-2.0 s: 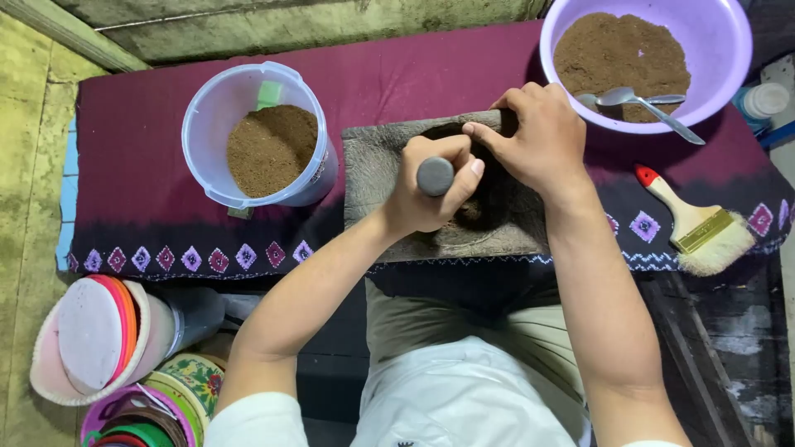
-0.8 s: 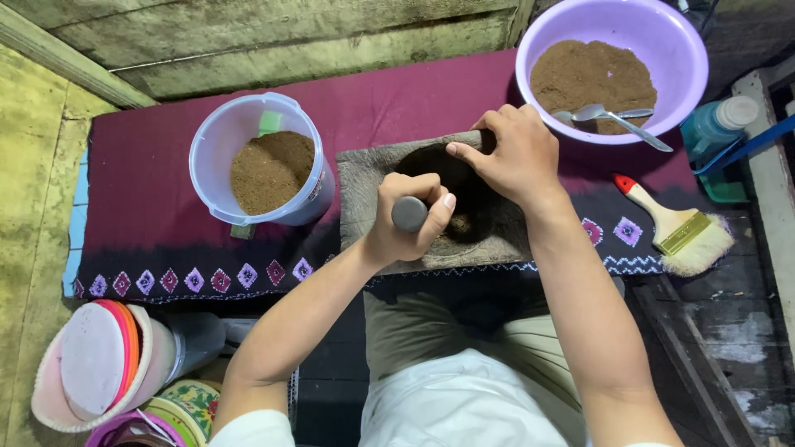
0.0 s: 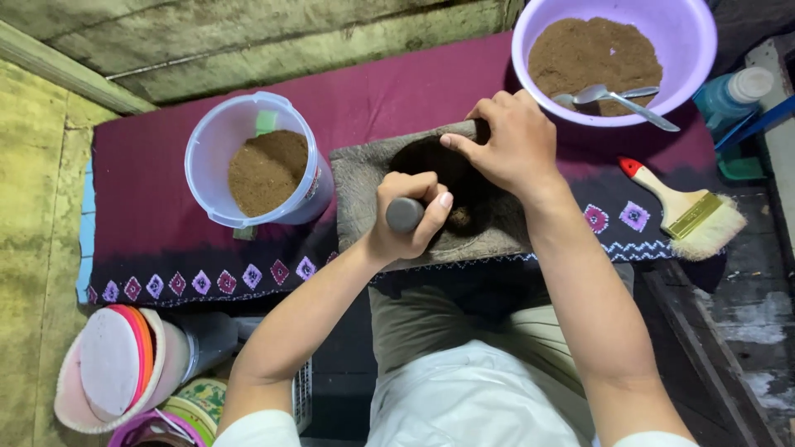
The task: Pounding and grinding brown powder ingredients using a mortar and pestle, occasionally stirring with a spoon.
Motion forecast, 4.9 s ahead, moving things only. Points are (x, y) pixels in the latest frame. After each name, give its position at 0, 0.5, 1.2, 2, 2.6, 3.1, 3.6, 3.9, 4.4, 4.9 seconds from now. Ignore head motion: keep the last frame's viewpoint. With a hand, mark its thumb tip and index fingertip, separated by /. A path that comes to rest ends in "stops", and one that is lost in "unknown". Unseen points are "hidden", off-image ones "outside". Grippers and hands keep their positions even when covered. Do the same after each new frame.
dark gray rod pestle: (412, 212) (412, 206) (403, 211) (443, 228) (424, 212) (400, 195) (403, 191) (403, 206) (422, 207) (413, 212)
left hand: (451, 194)/(418, 217) (441, 192)/(413, 212) (419, 205)/(400, 243) (479, 225)/(459, 246) (454, 202)/(427, 226) (402, 194)/(371, 232) (417, 178)/(395, 200) (417, 190)/(400, 218) (449, 198)/(425, 223) (426, 204)/(422, 228)

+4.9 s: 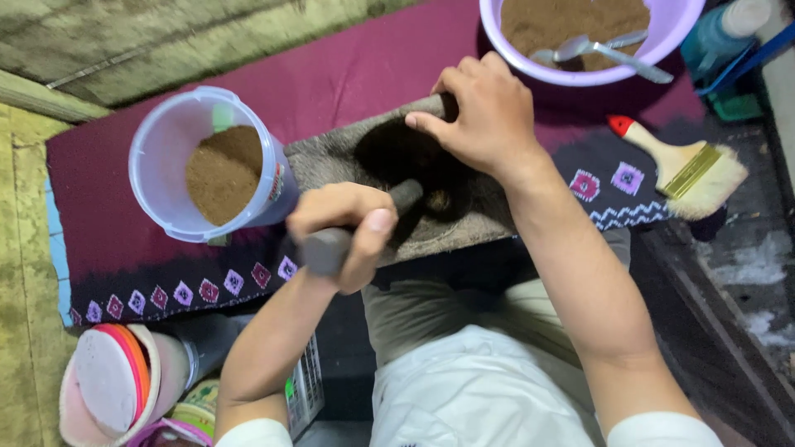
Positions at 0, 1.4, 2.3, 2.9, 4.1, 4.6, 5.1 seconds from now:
dark gray rod pestle: (369, 220) (396, 204) (387, 167) (380, 185) (385, 190) (402, 99) (402, 115)
left hand: (383, 211)/(383, 236) (424, 193)/(402, 221) (410, 136)/(391, 167) (330, 196)/(349, 236) (361, 169)/(347, 187) (427, 71)/(420, 72) (380, 55)/(374, 74)
right hand: (407, 119)/(444, 99) (408, 115)/(442, 96) (409, 109)/(452, 97) (409, 114)/(448, 100) (410, 110)/(445, 97) (455, 45)/(443, 34) (413, 92)/(433, 11)

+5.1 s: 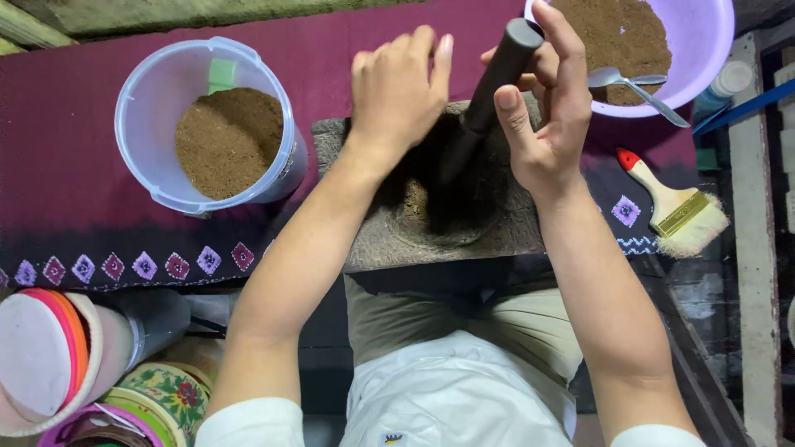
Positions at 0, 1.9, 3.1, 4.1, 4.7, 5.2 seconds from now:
dark gray rod pestle: (479, 114) (438, 204) (472, 226) (423, 234) (406, 246) (481, 293)
left hand: (450, 44)/(430, 63) (490, 113)/(422, 123) (490, 118)/(416, 126) (488, 112)/(418, 121) (489, 118)/(415, 127) (490, 131)/(414, 142)
right hand: (505, 92)/(541, 10) (448, 197)/(476, 223) (508, 227)/(505, 268) (416, 241)/(444, 259) (410, 262)/(416, 273) (536, 359)/(555, 394)

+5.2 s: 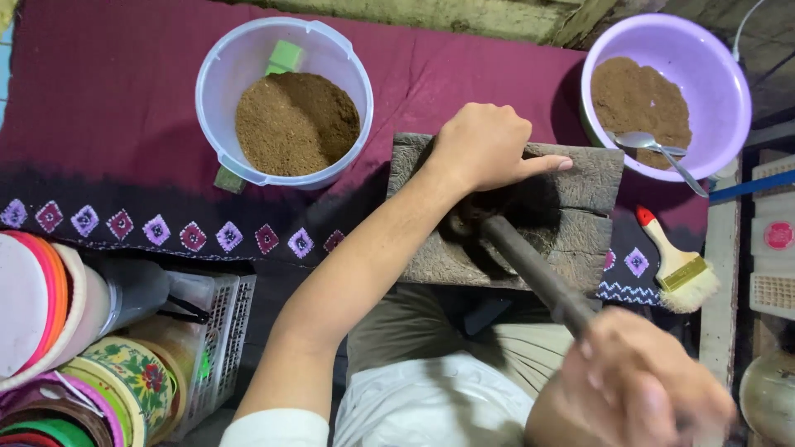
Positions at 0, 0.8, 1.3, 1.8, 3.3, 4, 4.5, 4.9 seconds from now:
dark gray rod pestle: (574, 313) (581, 341) (535, 273) (527, 263) (585, 204) (576, 144) (571, 142) (569, 140)
left hand: (571, 170)/(492, 165) (568, 173)/(492, 163) (570, 173)/(489, 165) (565, 178)/(503, 155) (565, 161)/(535, 137) (555, 172)/(540, 125) (574, 179)/(545, 134) (574, 174)/(549, 132)
right hand: (638, 380)/(647, 415) (680, 433)/(648, 441) (571, 313)/(590, 341) (552, 285)/(559, 324) (664, 138)/(639, 79) (691, 71)/(611, 43) (704, 70)/(616, 38) (721, 73)/(643, 36)

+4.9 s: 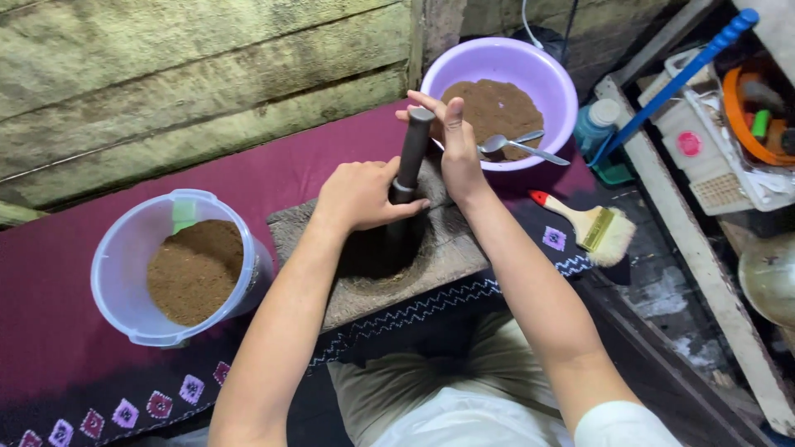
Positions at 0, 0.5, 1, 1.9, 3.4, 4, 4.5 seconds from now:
dark gray rod pestle: (404, 186) (402, 193) (380, 169) (325, 166) (331, 166) stops
metal spoon: (523, 148) (515, 140) (533, 116) (427, 198) (425, 215) (429, 210) (432, 214)
left hand: (425, 208)/(395, 182) (422, 206)/(402, 171) (402, 177)/(381, 158) (321, 137)/(313, 139) (328, 142)/(327, 145) stops
right hand: (466, 100)/(410, 91) (499, 132)/(505, 129) (539, 124)/(536, 124) (439, 208)/(435, 217) (454, 223)/(413, 218) (458, 225)/(419, 215) (443, 225)/(429, 222)

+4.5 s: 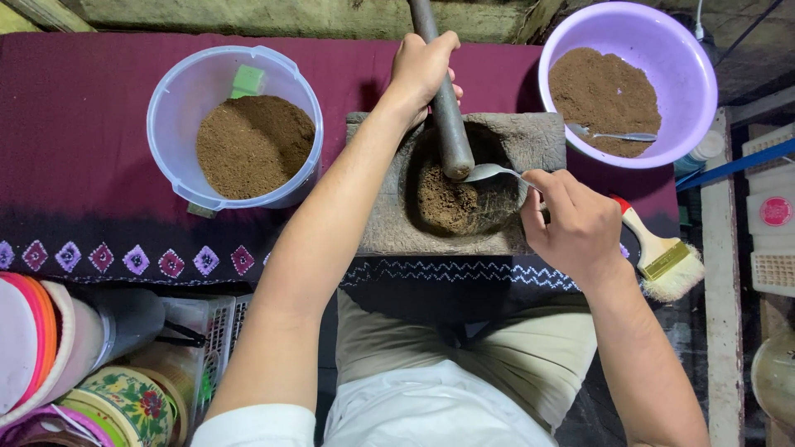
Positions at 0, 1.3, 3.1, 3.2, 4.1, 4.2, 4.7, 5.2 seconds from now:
dark gray rod pestle: (440, 82) (449, 77) hidden (446, 99) (445, 95) (445, 98) (446, 82) (447, 88)
metal spoon: (514, 175) (518, 180) (474, 153) (475, 168) hidden hidden hidden hidden
left hand: (453, 47)/(443, 50) (479, 76)/(473, 56) unknown
right hand: (541, 187)/(529, 178) (533, 183)/(529, 188) (489, 152)/(478, 149) (487, 166)/(484, 160) (469, 167)/(450, 161) (472, 160)/(450, 148) (470, 195)/(441, 192) (485, 197)/(444, 193)

